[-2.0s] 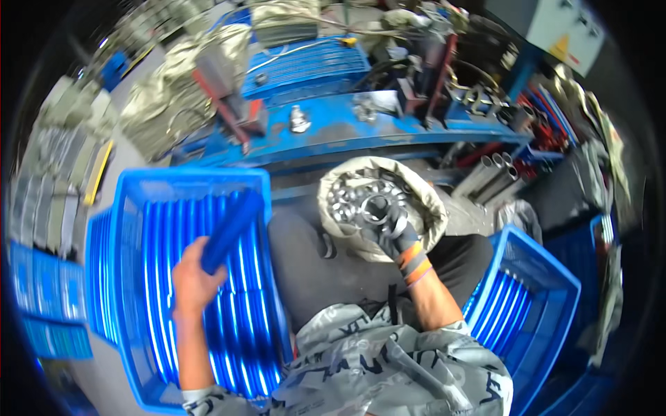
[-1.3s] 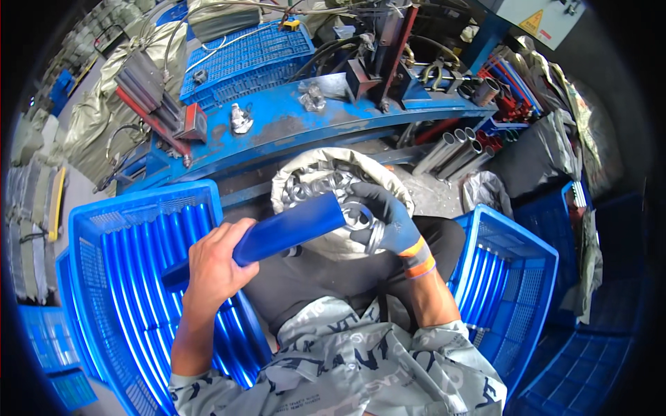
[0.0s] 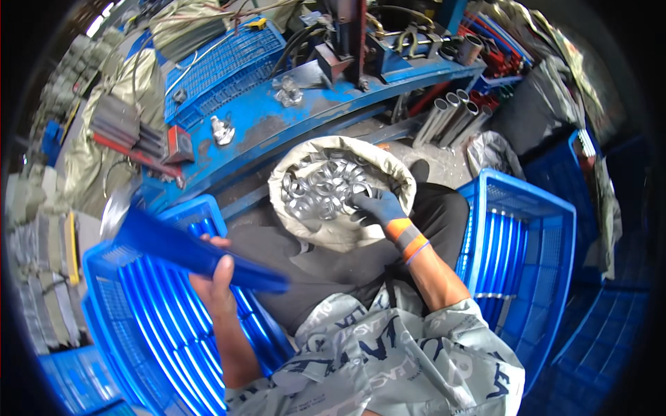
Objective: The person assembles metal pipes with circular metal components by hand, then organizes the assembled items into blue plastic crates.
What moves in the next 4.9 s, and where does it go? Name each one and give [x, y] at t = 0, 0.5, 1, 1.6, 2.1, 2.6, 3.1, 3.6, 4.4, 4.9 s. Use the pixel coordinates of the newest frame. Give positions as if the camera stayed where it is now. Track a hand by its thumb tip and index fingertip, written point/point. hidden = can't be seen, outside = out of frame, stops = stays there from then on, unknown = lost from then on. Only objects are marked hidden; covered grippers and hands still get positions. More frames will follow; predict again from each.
blue metal pipe: [193, 255] [265, 243] [260, 242] [259, 242] [261, 195] [253, 93] [269, 97] stops
blue metal pipe: hidden hidden hidden hidden hidden hidden hidden hidden [224, 269] [284, 224]
silver metal ring: [117, 213] [165, 277] [163, 276] [163, 272] [184, 232] [189, 135] [206, 133] stops
silver metal ring: [359, 196] [357, 208] [352, 210] [349, 211] [347, 161] [316, 64] [333, 69] stops
left hand: [229, 259]/[216, 237] [229, 256]/[239, 235] [229, 256]/[237, 234] [229, 253]/[238, 231] [236, 204]/[250, 189] [248, 90]/[253, 98] [253, 120]/[250, 125] [246, 259]/[232, 254] [229, 274]/[211, 275] [269, 259]/[258, 223]
right hand: [357, 194]/[353, 198] [361, 220]/[358, 187] [353, 237]/[350, 191] [350, 240]/[348, 189] [401, 190]/[389, 176] [368, 194]/[365, 190] [359, 203]/[368, 181] [366, 192]/[374, 167] [380, 202]/[387, 198] [400, 199]/[373, 191]

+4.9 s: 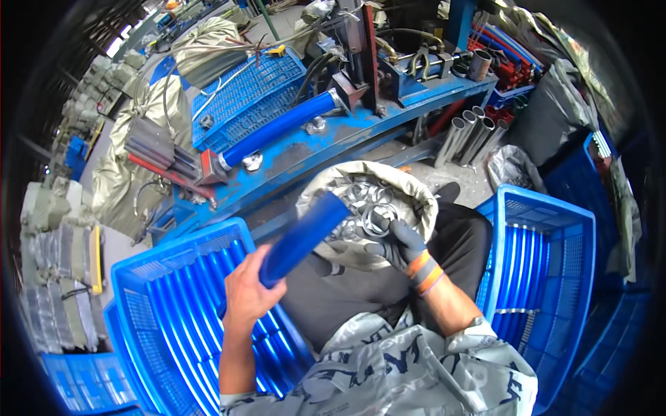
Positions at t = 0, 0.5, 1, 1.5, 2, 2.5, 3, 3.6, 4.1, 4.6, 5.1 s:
blue metal pipe: [279, 127] [279, 127] [279, 127] [279, 127] [279, 127] [279, 127] [279, 127] [282, 121] [474, 80] [484, 157] [399, 193]
blue metal pipe: [291, 248] [290, 267] [301, 271] [259, 250] [286, 269] [284, 269] [276, 259] [245, 249] [275, 138] [275, 125] [273, 127]
silver metal ring: [224, 161] [224, 161] [224, 161] [224, 161] [224, 161] [224, 161] [224, 161] [227, 152] outside [506, 60] [387, 108]
silver metal ring: [336, 99] [336, 99] [336, 99] [336, 99] [336, 99] [336, 99] [336, 99] [344, 93] [386, 162] [431, 252] [401, 289]
silver metal ring: [379, 218] [372, 223] [383, 224] [245, 177] [195, 299] [190, 298] [197, 290] [185, 289] [198, 174] [216, 160] [217, 163]
silver metal ring: hidden hidden hidden [392, 221] [375, 231] [374, 237] [351, 227] [310, 208] [357, 105] [336, 99] [331, 100]
left hand: [279, 279]/[268, 247] [280, 290]/[279, 254] [300, 293]/[296, 257] [288, 283]/[267, 260] [255, 281]/[265, 259] [263, 278]/[267, 260] [262, 267]/[268, 250] [229, 263]/[239, 250] [264, 142]/[265, 139] [270, 120]/[275, 126] [278, 147]/[290, 144]
right hand: [398, 221]/[374, 214] [373, 248]/[367, 206] [382, 242]/[379, 215] [412, 211]/[389, 203] [387, 238]/[376, 208] [379, 248]/[371, 212] [366, 226]/[355, 204] [297, 105]/[291, 96] [419, 133]/[430, 109] [450, 203]/[460, 180] [386, 248]/[393, 216]

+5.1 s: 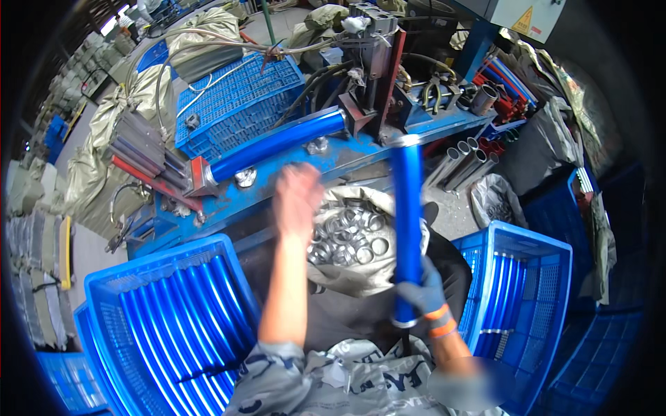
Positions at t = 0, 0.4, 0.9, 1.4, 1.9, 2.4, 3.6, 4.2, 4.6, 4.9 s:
blue metal pipe: [407, 229] [369, 294] [375, 324] [357, 325] [370, 310] [373, 317] [450, 358] hidden hidden hidden
silver metal ring: [405, 141] [357, 282] [349, 314] hidden hidden hidden hidden hidden hidden hidden
left hand: [289, 173]/[297, 167] [401, 301]/[380, 266] [402, 324]/[381, 302] [403, 365]/[379, 346] [395, 343]/[356, 305] [384, 336]/[359, 307] [319, 267]/[312, 255] [349, 303]/[343, 293] [366, 327]/[360, 317] [237, 306]/[220, 306]
right hand: [398, 288]/[404, 255] [371, 320]/[376, 295] [381, 345]/[381, 318] [374, 339]/[361, 309] [388, 356]/[372, 311] [394, 357]/[390, 310] [446, 385]/[457, 380] [489, 328]/[493, 321] [378, 266]/[381, 242] [369, 266]/[371, 251]

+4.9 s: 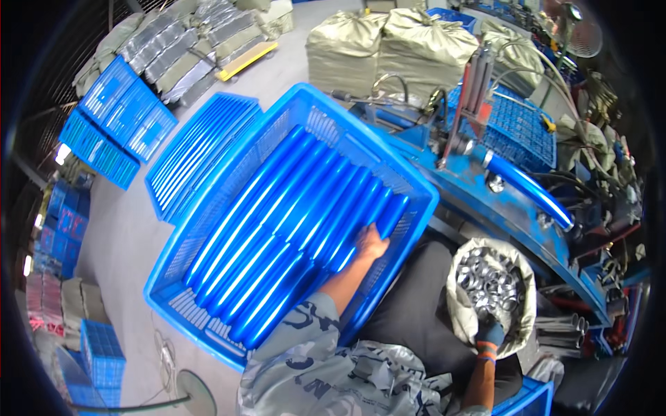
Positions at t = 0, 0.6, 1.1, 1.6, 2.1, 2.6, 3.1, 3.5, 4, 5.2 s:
blue metal pipe: [529, 187] [529, 187] [529, 187] [529, 187] [529, 187] [529, 187] [529, 187] [529, 187] [529, 187] [643, 262]
blue metal pipe: [383, 227] [391, 214] [483, 314] [474, 313] [482, 257] [473, 276] [467, 281] [480, 296] [474, 286] [525, 233]
silver metal ring: [486, 158] [486, 158] [486, 158] [486, 158] [486, 158] [486, 158] [486, 158] [486, 158] [486, 158] [638, 300]
silver metal ring: [570, 226] [570, 226] [570, 226] [570, 226] [570, 226] [570, 226] [570, 226] [570, 226] [570, 226] [553, 341]
silver metal ring: hidden [513, 329] [517, 350] [521, 344] [517, 197] [437, 203] [402, 229] [427, 250] [422, 237] [470, 184]
silver metal ring: hidden hidden hidden hidden hidden hidden [521, 327] [530, 336] [532, 328] [584, 275]
left hand: [392, 241]/[378, 226] [393, 240]/[385, 219] [463, 315]/[489, 298] [453, 315]/[482, 300] [481, 296]/[485, 266] [489, 285]/[487, 278] [462, 271]/[468, 273] [469, 283]/[473, 276] [468, 277]/[471, 269] [518, 226]/[516, 223]
right hand: [484, 324]/[494, 317] [515, 337]/[510, 327] [497, 358]/[518, 335] [505, 357]/[524, 330] [507, 321]/[514, 315] [492, 321]/[496, 321] [527, 340]/[527, 317] [520, 341]/[529, 319] [516, 330]/[527, 310] [611, 283]/[623, 274]

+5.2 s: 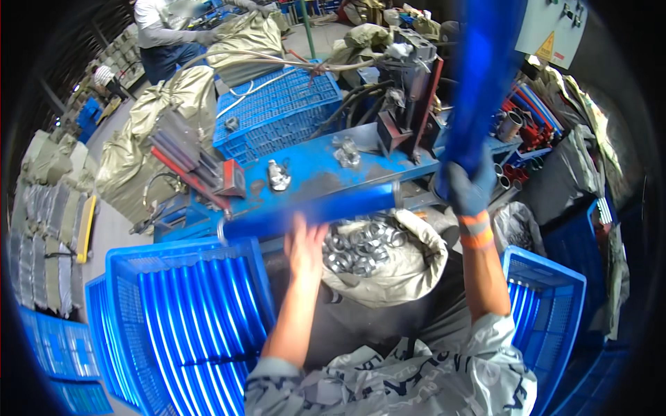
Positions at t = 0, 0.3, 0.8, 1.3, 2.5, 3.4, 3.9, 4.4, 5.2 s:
blue metal pipe: [479, 94] [531, 218] [513, 222] [564, 341] [492, 346] hidden hidden hidden hidden
blue metal pipe: [310, 212] [308, 151] [304, 153] [322, 156] stops
blue metal pipe: hidden hidden hidden hidden hidden hidden [204, 307] [296, 291] [332, 302]
silver metal ring: [513, 135] [582, 138] [554, 136] [593, 310] hidden hidden hidden hidden hidden
silver metal ring: [447, 255] [465, 290] [452, 299] hidden hidden hidden hidden hidden hidden
silver metal ring: [224, 231] [240, 176] [238, 177] hidden [261, 176] stops
silver metal ring: [396, 194] [376, 131] [369, 135] hidden [387, 145] stops
left hand: [295, 216]/[300, 208] [304, 144]/[304, 151] [302, 147]/[307, 157] [263, 134]/[278, 143] [375, 321]/[369, 315] [237, 307]/[212, 312] [225, 318]/[206, 318] [302, 319]/[277, 296] [325, 328]/[315, 302]
right hand: [445, 164]/[457, 136] [498, 271]/[499, 239] [488, 274]/[486, 246] [533, 370]/[550, 364] [517, 321]/[516, 312] [387, 258]/[392, 248] [383, 257]/[387, 250] [404, 280]/[403, 280] [411, 286]/[403, 279]

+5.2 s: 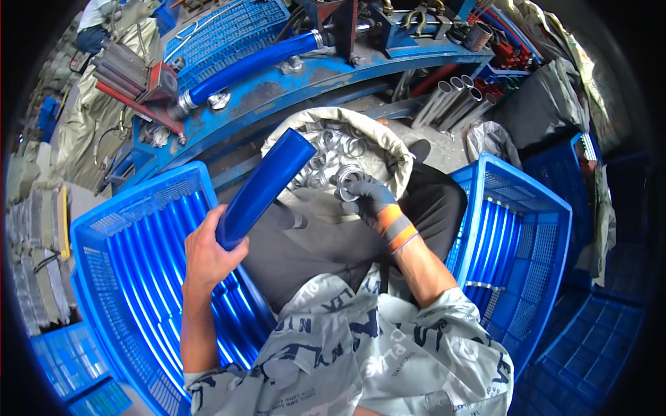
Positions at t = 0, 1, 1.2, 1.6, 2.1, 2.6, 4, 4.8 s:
blue metal pipe: [250, 67] [250, 67] [250, 67] [250, 67] [250, 67] [250, 67] [250, 67] [491, 11]
blue metal pipe: [248, 206] [255, 212] [253, 222] [254, 228] [255, 226] [184, 226] [210, 180] [234, 57]
silver metal ring: [317, 40] [317, 40] [317, 40] [317, 40] [317, 40] [317, 40] [317, 40] [391, 104]
silver metal ring: [349, 187] [343, 193] [352, 189] [345, 190] [343, 186] [79, 174] [140, 222] [162, 99]
silver metal ring: [352, 177] [361, 174] [373, 168] [362, 167] [354, 170] [378, 174] [284, 144] [312, 25]
left hand: [243, 239]/[228, 208] [236, 239]/[229, 208] [230, 248]/[229, 213] [231, 253]/[232, 218] [239, 250]/[236, 212] [226, 250]/[212, 206] [184, 194]/[200, 178] [230, 50]/[229, 60]
right hand: [352, 184]/[343, 177] [345, 209]/[340, 167] [357, 216]/[351, 154] [349, 210]/[341, 166] [347, 207]/[339, 174] [406, 180]/[377, 161] [306, 72]/[304, 61] [420, 38]/[438, 19]

